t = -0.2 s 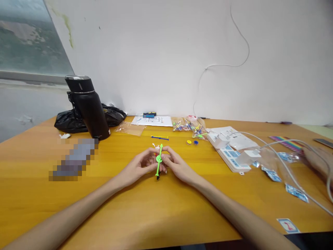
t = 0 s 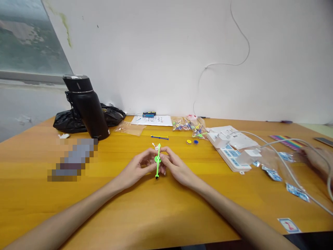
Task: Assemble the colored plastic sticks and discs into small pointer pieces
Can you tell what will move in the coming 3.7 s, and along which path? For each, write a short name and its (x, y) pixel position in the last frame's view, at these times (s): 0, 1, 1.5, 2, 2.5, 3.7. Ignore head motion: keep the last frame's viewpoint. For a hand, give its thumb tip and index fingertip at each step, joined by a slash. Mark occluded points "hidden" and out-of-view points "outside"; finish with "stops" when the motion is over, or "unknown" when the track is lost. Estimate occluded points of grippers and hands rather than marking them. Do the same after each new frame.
green plastic arrow stick: (158, 160) (157, 164) (169, 152) (154, 152) (152, 153) (157, 148)
green plastic disc: (158, 160) (156, 161) (153, 161) (143, 157) (140, 155) (139, 159)
left hand: (160, 164)/(162, 160) (159, 163)/(158, 167) (155, 161)/(158, 166) (154, 153)/(154, 159) (152, 151)/(151, 152) (148, 146)/(147, 150)
right hand: (161, 155)/(157, 156) (158, 166)/(155, 167) (168, 153)/(165, 152) (162, 154)/(161, 154) (162, 155)/(160, 154) (168, 149)/(167, 152)

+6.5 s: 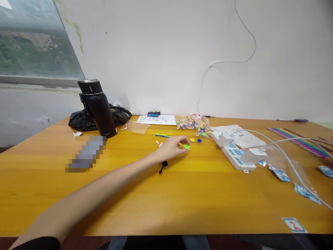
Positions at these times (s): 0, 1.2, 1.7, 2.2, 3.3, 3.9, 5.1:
green plastic disc: (187, 147) (201, 147) stops
white plastic arrow stick: (158, 143) (158, 143) (160, 152) (156, 133) (148, 138) (155, 138) (160, 138)
white plastic disc: (160, 145) (160, 145) (154, 148) (155, 138) (158, 149) (162, 143) (164, 144)
left hand: (188, 148)/(191, 146) (160, 147)/(166, 148) (155, 151)/(159, 151) (153, 140)/(155, 138) (161, 148)/(163, 149) (146, 137)/(150, 135) (146, 140)/(149, 138)

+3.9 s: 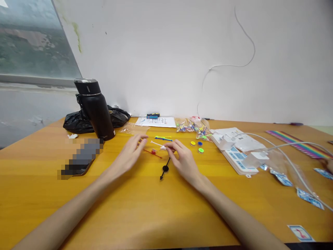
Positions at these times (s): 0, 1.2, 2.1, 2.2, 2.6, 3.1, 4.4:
white plastic arrow stick: (159, 145) (161, 144) (162, 153) (163, 153) (165, 159) (165, 154) (161, 146)
white plastic disc: (163, 148) (164, 148) (161, 160) (161, 160) (161, 160) (158, 163) (140, 148)
left hand: (146, 141)/(149, 139) (146, 144)/(148, 141) (163, 164)/(166, 161) (163, 165)/(166, 162) (163, 165)/(164, 165) (163, 167)/(162, 170) (152, 144)/(150, 146)
right hand: (169, 149)/(163, 149) (169, 151)/(165, 149) (161, 156)/(162, 159) (162, 156)/(163, 159) (161, 156)/(164, 160) (160, 158)/(164, 164) (171, 144)/(170, 152)

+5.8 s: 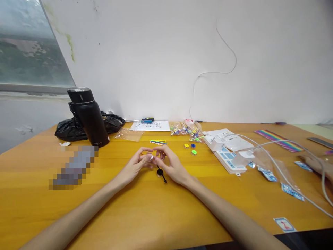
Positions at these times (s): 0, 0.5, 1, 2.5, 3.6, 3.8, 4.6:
white plastic disc: (150, 157) (171, 144) (184, 134) (179, 143) stops
black plastic arrow stick: (161, 173) (161, 173) (161, 173) (153, 159) (155, 167) (154, 157) (154, 165)
black plastic disc: (160, 172) (160, 172) (160, 172) (154, 159) (156, 162) (154, 159) (153, 163)
left hand: (152, 156)/(154, 153) (148, 153)/(154, 155) (149, 153)/(154, 156) (153, 157)/(153, 157) (156, 159)/(157, 162) (155, 157)/(156, 160) (156, 163)/(158, 167)
right hand: (157, 160)/(154, 152) (169, 147)/(169, 141) (185, 136)/(183, 130) (160, 161)/(155, 157) (158, 164)/(152, 156) (156, 165)/(151, 154) (158, 163)/(154, 164)

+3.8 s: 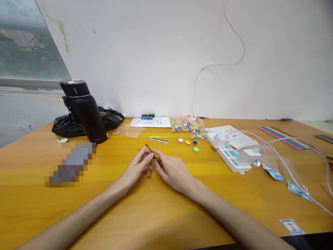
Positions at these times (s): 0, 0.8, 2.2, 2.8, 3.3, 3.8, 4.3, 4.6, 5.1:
black plastic arrow stick: (153, 155) (153, 163) (150, 149) (166, 132) (157, 136) stops
black plastic disc: (154, 157) (152, 161) (136, 159) (139, 166) (144, 161) (149, 157) (153, 156) (157, 153) (180, 134)
left hand: (155, 155)/(156, 157) (155, 161)/(158, 165) (147, 148)/(145, 150) (148, 152)/(150, 154) (146, 171)/(154, 159) (153, 158)/(152, 155) (155, 158)/(160, 155) (153, 157)/(159, 151) (153, 156)/(158, 155)
right hand: (156, 163)/(151, 151) (158, 161)/(154, 162) (163, 148)/(162, 153) (175, 138)/(173, 143) (165, 137)/(166, 142) (167, 136)/(168, 143) (153, 163)/(149, 155) (155, 158)/(154, 152) (178, 136)/(180, 133)

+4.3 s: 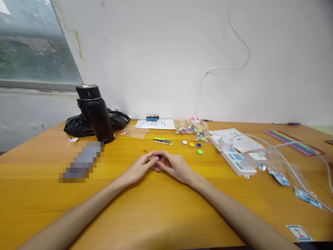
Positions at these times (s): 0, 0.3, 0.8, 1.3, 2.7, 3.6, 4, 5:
black plastic disc: (159, 157) (163, 155) (186, 137) (191, 134) (192, 141) stops
red plastic arrow stick: (146, 151) (146, 151) (146, 151) (146, 151) (146, 151) (158, 151) (158, 146) (162, 157)
red plastic disc: hidden hidden hidden hidden hidden (157, 149) (158, 145) (160, 157)
left hand: (161, 159)/(166, 157) (159, 158)/(165, 153) (159, 158)/(163, 156) (160, 159)/(164, 159) (158, 160)/(163, 161) (152, 159)/(159, 150) (154, 156)/(160, 144) (161, 159)/(159, 161)
right hand: (159, 164)/(155, 156) (161, 160)/(160, 154) (183, 139)/(185, 136) (187, 135)/(191, 133) (193, 139)/(192, 141) (164, 161)/(160, 158) (167, 156)/(165, 156) (161, 163)/(162, 162)

